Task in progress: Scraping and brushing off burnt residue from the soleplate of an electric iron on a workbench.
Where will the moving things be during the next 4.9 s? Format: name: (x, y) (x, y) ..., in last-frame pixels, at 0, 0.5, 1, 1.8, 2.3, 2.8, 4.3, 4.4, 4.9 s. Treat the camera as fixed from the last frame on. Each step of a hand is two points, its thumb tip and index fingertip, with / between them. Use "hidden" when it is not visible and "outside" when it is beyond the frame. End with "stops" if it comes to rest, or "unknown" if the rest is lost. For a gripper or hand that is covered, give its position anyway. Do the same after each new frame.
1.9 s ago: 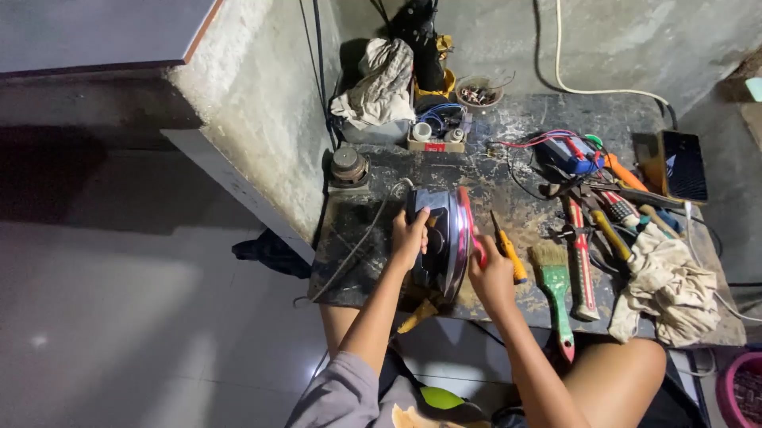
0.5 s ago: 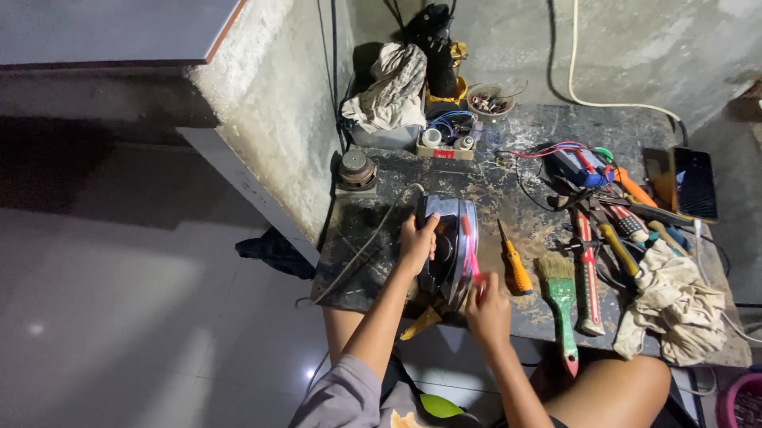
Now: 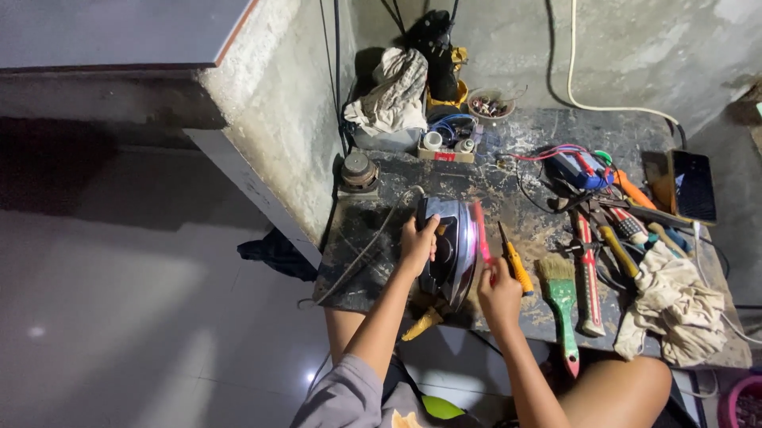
red toothbrush: (483, 240) (486, 240) (484, 227) (471, 249) (474, 256) (483, 259) (484, 273) (465, 286) (477, 288)
right hand: (486, 270)/(486, 266) (487, 274)/(488, 266) (486, 254)/(488, 249) (477, 280)/(480, 274) (479, 285)/(481, 276) (487, 290)/(489, 280) (489, 306)/(490, 297) (473, 320)/(475, 308) (484, 315)/(484, 302)

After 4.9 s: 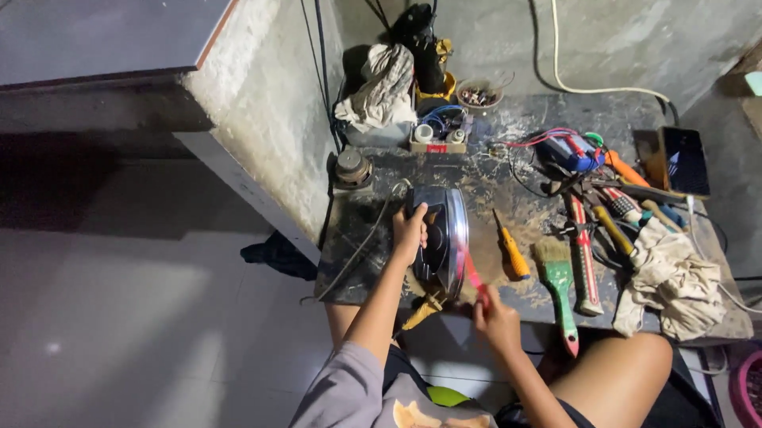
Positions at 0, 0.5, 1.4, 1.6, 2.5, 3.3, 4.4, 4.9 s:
black and chrome electric iron: (439, 238) (437, 239) (438, 239) (438, 239) (438, 237) (442, 236) (452, 233) (460, 242)
red toothbrush: (474, 277) (480, 267) (471, 249) (470, 281) (470, 280) (457, 322) (464, 306) (475, 297)
left hand: (424, 204)/(423, 213) (423, 206)/(422, 214) (425, 205)/(424, 212) (425, 204)/(421, 214) (424, 205)/(423, 212) (428, 203)/(426, 211) (437, 199)/(434, 206) (461, 197)/(437, 198)
right hand: (481, 303)/(481, 291) (487, 299)/(486, 288) (473, 282)/(474, 275) (472, 317)/(475, 309) (474, 314)/(475, 309) (464, 361)/(464, 354) (470, 348)/(468, 338) (473, 328)/(473, 322)

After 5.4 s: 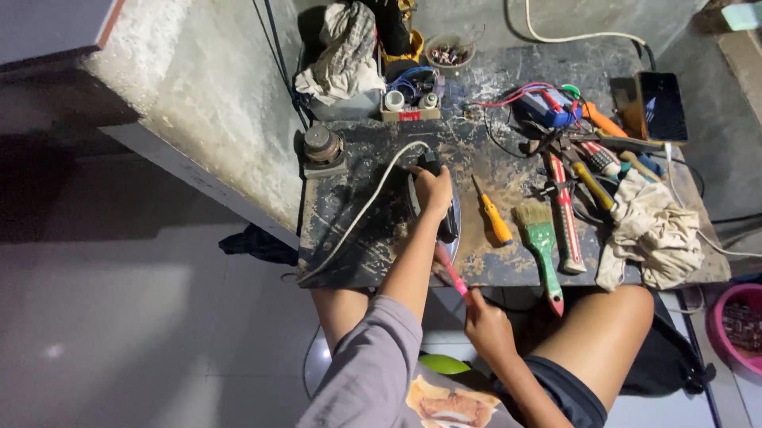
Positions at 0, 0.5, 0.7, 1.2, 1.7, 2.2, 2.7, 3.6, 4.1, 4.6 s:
black and chrome electric iron: (438, 209) (440, 211) (433, 212) (420, 211) stops
red toothbrush: (455, 277) (478, 237) stops
green paintbrush with red tip: (542, 248) (542, 248) (542, 245) (529, 228) (440, 176) (460, 245) (467, 190) (462, 264) (463, 228) (449, 182)
left hand: (442, 167)/(407, 167) (433, 168)/(426, 173) (419, 172)/(416, 179) (403, 180)/(401, 185) (403, 189)/(403, 187) (408, 195)/(403, 190) (406, 192)/(402, 186) (408, 194)/(406, 190) (404, 194)/(403, 193) (403, 190)/(402, 191)
right hand: (470, 311)/(471, 297) (522, 260)/(538, 239) (541, 286)/(550, 256) (599, 283)/(537, 217) (445, 196)/(436, 179) (470, 262)/(464, 252) (467, 193)/(471, 182) (461, 281)/(461, 274) (459, 233)/(467, 224) (454, 196)/(441, 185)

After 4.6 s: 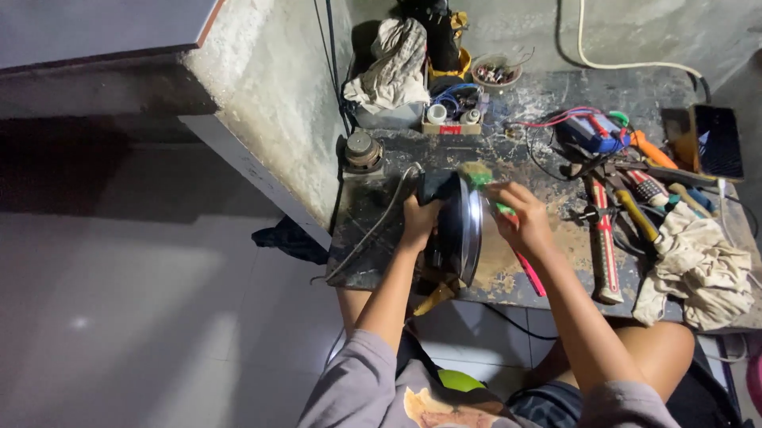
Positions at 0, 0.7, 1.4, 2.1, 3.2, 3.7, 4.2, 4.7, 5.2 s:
black and chrome electric iron: (454, 224) (450, 223) (454, 229) (454, 223) (470, 218) (477, 219) stops
green paintbrush with red tip: (492, 196) (487, 255) (492, 182) (508, 232) (500, 280) (490, 303) (470, 296) (482, 298) (493, 286)
left hand: (441, 201)/(439, 201) (436, 207)/(434, 203) (441, 204)/(436, 196) (444, 205)/(438, 201) (465, 198)/(456, 195) (483, 201)/(472, 189) (481, 197)/(459, 185) (479, 200)/(462, 189) (480, 198)/(464, 190)
right hand: (494, 211)/(483, 199) (490, 255)/(503, 263) (492, 170)/(501, 173) (508, 242)/(508, 246) (504, 294)/(504, 285) (493, 338)/(485, 334) (460, 321)/(461, 319) (476, 323)/(473, 322) (488, 304)/(481, 302)

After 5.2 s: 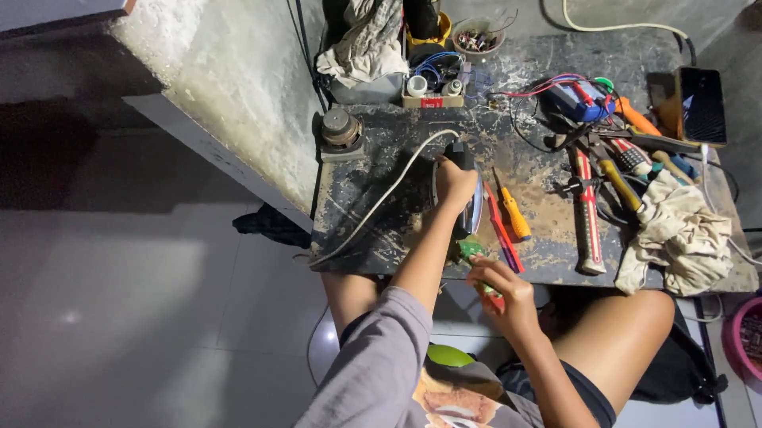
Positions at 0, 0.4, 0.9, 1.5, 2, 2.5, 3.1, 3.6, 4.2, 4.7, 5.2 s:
black and chrome electric iron: (460, 194) (459, 190) (456, 202) (428, 205) stops
red toothbrush: (500, 229) (500, 229) (500, 229) (500, 229) (500, 229) (500, 223) (455, 227) (460, 225) (452, 238) stops
green paintbrush with red tip: (476, 264) (475, 259) (481, 273) (494, 228) (532, 234) (564, 218) stops
left hand: (463, 173)/(446, 164) (471, 162)/(442, 157) (470, 193)/(466, 193) (406, 180)/(413, 185) (425, 190)/(414, 190) (431, 190)/(417, 197) (432, 192)/(419, 203) (432, 192)/(418, 203) (431, 192)/(420, 202) (408, 185)/(416, 194) (407, 188)/(415, 198)
right hand: (471, 282)/(464, 281) (473, 281)/(469, 275) (485, 286)/(482, 281) (505, 229)/(514, 225) (545, 229)/(559, 228) (504, 258)/(527, 244) (479, 258)/(468, 242) (475, 258)/(467, 241) (465, 273)/(460, 259) (461, 259)/(456, 244) (465, 264)/(459, 249)

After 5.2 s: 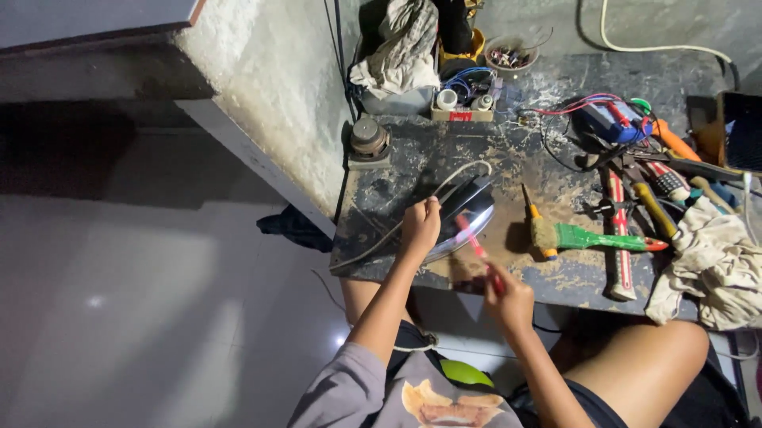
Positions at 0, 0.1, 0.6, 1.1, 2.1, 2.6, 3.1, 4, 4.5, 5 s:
red toothbrush: (479, 250) (469, 257) (457, 260) (455, 270) (475, 268) (497, 252) (480, 255) (475, 246) (485, 248) (500, 253)
right hand: (487, 279)/(482, 264) (478, 284)/(472, 273) (468, 284)/(457, 271) (471, 291)/(466, 278) (492, 296)/(490, 286) (513, 284)/(508, 271) (488, 285)/(484, 275) (478, 275)/(476, 259) (493, 278)/(490, 267) (500, 280)/(500, 268)

